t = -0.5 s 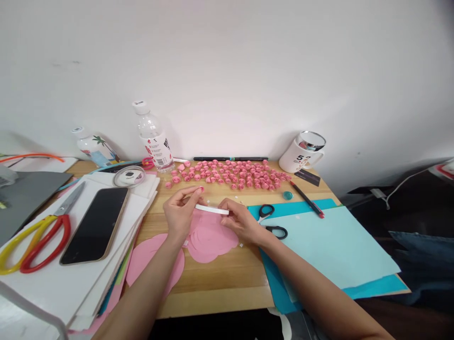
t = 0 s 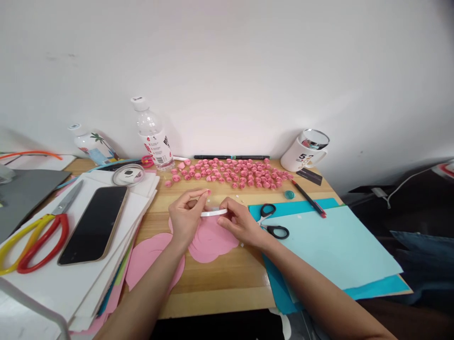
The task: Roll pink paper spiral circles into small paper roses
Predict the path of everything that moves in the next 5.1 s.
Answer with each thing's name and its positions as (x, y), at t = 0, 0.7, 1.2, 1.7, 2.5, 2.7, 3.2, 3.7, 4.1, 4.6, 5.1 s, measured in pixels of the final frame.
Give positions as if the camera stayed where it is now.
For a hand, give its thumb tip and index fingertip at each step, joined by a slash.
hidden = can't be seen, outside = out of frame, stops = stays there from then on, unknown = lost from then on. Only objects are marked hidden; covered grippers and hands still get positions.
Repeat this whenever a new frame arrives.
small pink paper rose: (208, 192) (211, 194) (217, 198) (208, 195) (208, 197) (207, 196) (207, 195) (210, 197) stops
black-handled scissors: (270, 222) (270, 222) (270, 222) (270, 222) (270, 222) (270, 222) (266, 225) (255, 224) (230, 227) (230, 226) (255, 204)
left hand: (209, 194)/(207, 192) (212, 197)/(211, 196) (219, 202)/(218, 200) (209, 201)/(210, 196) (211, 202)/(211, 199) stops
right hand: (217, 219)/(222, 216) (222, 214)/(224, 211) (232, 199)/(228, 199) (218, 212)/(220, 210) (219, 221)/(215, 220) (251, 227)/(233, 222) (281, 227)/(263, 219) (257, 237)/(248, 205) (237, 234)/(223, 211) (230, 230)/(224, 224) (250, 208)/(247, 201)

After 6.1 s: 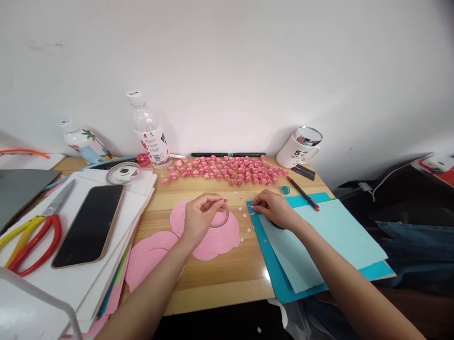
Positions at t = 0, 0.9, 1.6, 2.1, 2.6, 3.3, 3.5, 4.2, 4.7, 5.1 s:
small pink paper rose: (224, 201) (227, 203) (236, 213) (238, 214) (235, 209) (227, 200) (230, 202) (222, 196) stops
left hand: (226, 201)/(225, 201) (228, 205)/(228, 204) (237, 217)/(238, 220) (238, 218)/(240, 221) (234, 213)/(236, 214) (225, 207)/(226, 204) (227, 209)/(228, 207) (222, 199)/(220, 197) (226, 204)/(225, 202) (226, 204)/(224, 201)
right hand: (255, 207)/(256, 208) (254, 201)/(258, 208) (244, 213)/(243, 216) (243, 215)/(244, 215) (241, 204)/(240, 204) (230, 198)/(227, 199) (234, 195)/(233, 200) (229, 198)/(229, 202) stops

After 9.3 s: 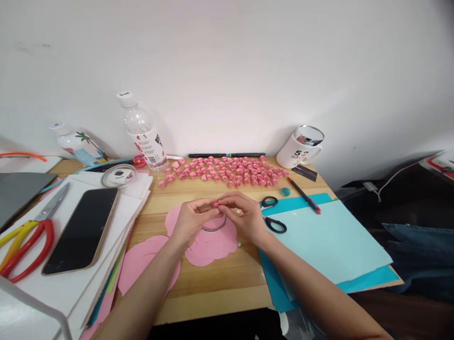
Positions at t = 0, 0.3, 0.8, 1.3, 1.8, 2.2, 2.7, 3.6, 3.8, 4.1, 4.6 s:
small pink paper rose: (216, 204) (219, 204) (220, 203) (219, 203) (222, 202) (220, 202) (219, 202) (250, 187) (250, 186) (253, 187) (256, 186)
left hand: (224, 211)/(221, 201) (225, 210)/(223, 202) (222, 206)/(220, 202) (221, 206)/(221, 203) (226, 208)/(222, 202) (225, 206)/(222, 201) (224, 206)/(221, 202) (213, 202)/(214, 197) stops
right hand: (222, 207)/(220, 207) (224, 204)/(223, 204) (223, 206)/(222, 203) (225, 206)/(220, 205) (223, 203)/(223, 202) (224, 203)/(222, 201) (222, 203)/(220, 202) (255, 187)/(252, 189) (255, 187)/(252, 189) (259, 186)/(253, 185) (261, 187)/(254, 186)

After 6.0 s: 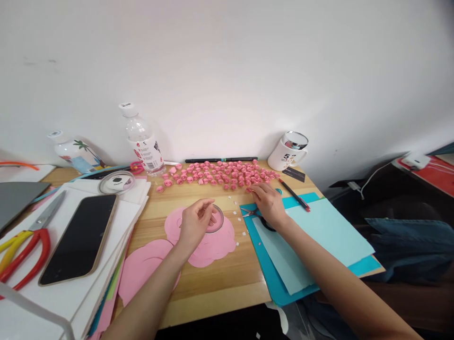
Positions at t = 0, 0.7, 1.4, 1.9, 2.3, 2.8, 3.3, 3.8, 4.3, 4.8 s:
white tape roll: (212, 218) (213, 218) (212, 218) (209, 221) (204, 223) (207, 221) (209, 219) (209, 209) (176, 206) (175, 208)
left hand: (214, 206)/(216, 203) (214, 206)/(216, 204) (214, 207)/(217, 207) (200, 204)/(205, 201) (198, 207)/(203, 202) (197, 206)/(201, 200) (195, 201)/(197, 195) (220, 227)/(224, 226) (188, 203)/(191, 196) (207, 204)/(209, 209)
right hand: (255, 192)/(247, 189) (253, 194)/(246, 193) (250, 191)/(246, 192) (190, 187)/(189, 191) (175, 188)/(174, 193) (194, 185)/(190, 188) (220, 208)/(218, 208) (226, 218)/(226, 216) (208, 244)/(211, 225) (213, 234)/(213, 221)

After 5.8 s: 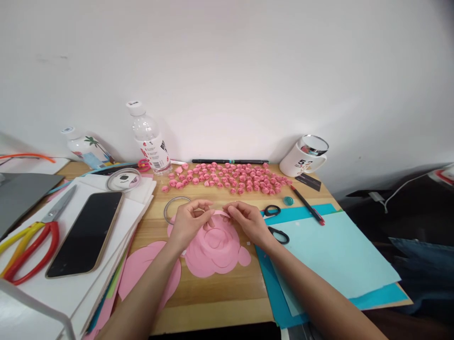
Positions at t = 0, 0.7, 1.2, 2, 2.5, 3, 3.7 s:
left hand: (216, 211)/(213, 205) (221, 214)/(215, 217) (224, 214)/(217, 218) (224, 214)/(218, 218) (223, 213)/(220, 220) (222, 211)/(220, 218) (224, 215)/(223, 221)
right hand: (228, 208)/(224, 212) (225, 220)/(226, 210) (227, 214)/(227, 210) stops

